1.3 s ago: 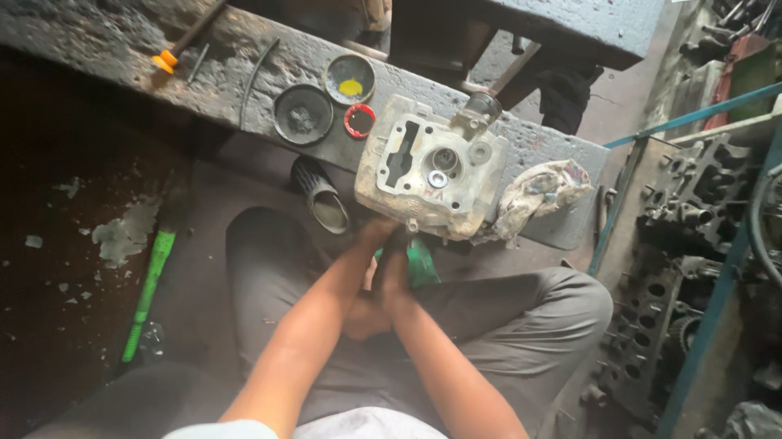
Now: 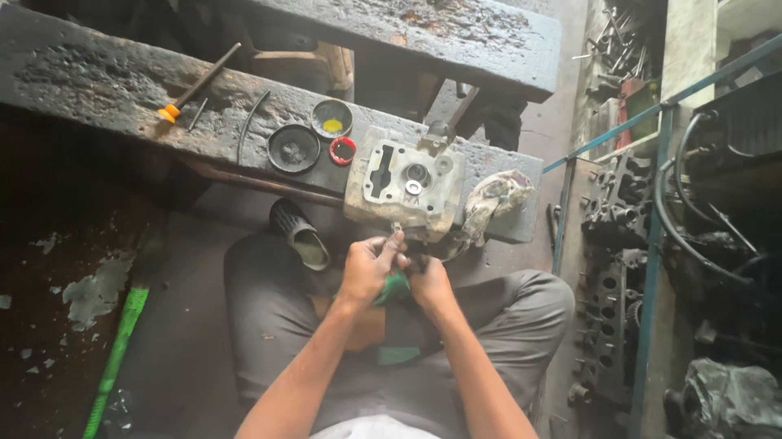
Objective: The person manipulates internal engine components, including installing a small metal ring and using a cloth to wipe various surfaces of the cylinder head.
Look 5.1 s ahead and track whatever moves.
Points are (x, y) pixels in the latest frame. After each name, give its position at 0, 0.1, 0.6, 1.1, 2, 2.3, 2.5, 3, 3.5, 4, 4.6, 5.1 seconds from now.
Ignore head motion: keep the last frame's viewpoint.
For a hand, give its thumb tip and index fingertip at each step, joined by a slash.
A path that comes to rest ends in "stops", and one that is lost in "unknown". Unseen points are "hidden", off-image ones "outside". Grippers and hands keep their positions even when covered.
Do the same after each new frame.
purple cloth: (502, 126) (502, 126) (502, 126) (502, 126) (502, 126) (502, 126) (498, 123) (515, 123) (453, 168) (460, 150) (432, 170) (509, 63)
metal engine valve: (413, 188) (413, 188) (413, 188) (413, 188) (413, 188) (413, 188) (413, 188) (414, 181) (418, 183) (412, 184) (470, 123) (575, 9)
short dark rubber tube: (413, 263) (419, 262) hidden hidden (463, 214) (452, 213) stops
left hand: (400, 234)/(405, 250) (404, 237)/(408, 254) (403, 241)/(408, 257) (405, 241)/(407, 260) (399, 218)/(398, 206) (397, 217)/(396, 207) (398, 214)/(396, 199) (400, 216)/(401, 204) (398, 222)/(402, 214) (396, 222)/(398, 201) (400, 232)/(401, 227) (397, 216)/(404, 207)
right hand: (409, 261)/(403, 264) (413, 258)/(408, 264) (398, 258)/(401, 263) (384, 282)/(388, 271) (470, 188)/(473, 196) (518, 116)/(522, 112) (512, 128)/(522, 114) (512, 118)/(513, 123) (495, 151)/(479, 135) (482, 164)/(459, 137) (404, 195)/(415, 184) (528, 133)/(544, 114)

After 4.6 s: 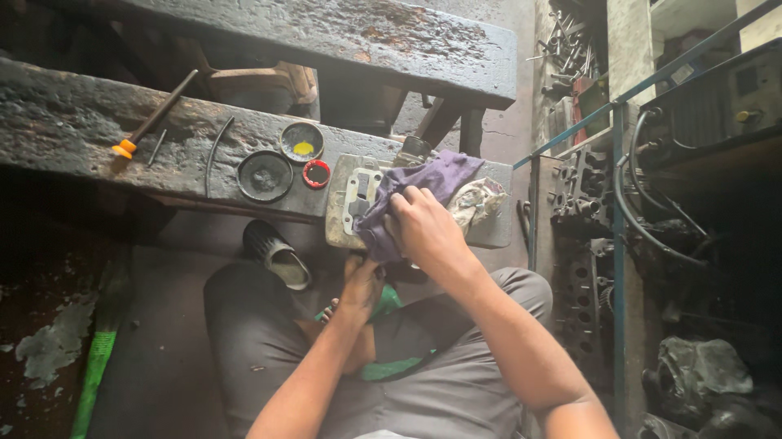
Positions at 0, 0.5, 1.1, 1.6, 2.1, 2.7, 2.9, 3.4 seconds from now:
purple cloth: (413, 195) (495, 109) (519, 331) (390, 355) (405, 373) (428, 393) (428, 383) (422, 344)
metal engine valve: (447, 147) (539, 47) (552, 275) (374, 290) (424, 331) (417, 379) (417, 386) (412, 347)
left hand: (382, 252)/(383, 246) (379, 239)/(385, 227) (402, 349)/(411, 335) (370, 318)/(381, 311) (325, 321)/(331, 299) (421, 385)/(413, 384) (440, 387)/(408, 380) (399, 333)/(413, 323)
right hand: (386, 220)/(396, 208) (509, 165)/(522, 146) (539, 349)/(531, 289) (415, 364)/(412, 365) (436, 386)/(413, 331) (424, 409)/(410, 357) (425, 401)/(391, 340) (429, 375)/(406, 329)

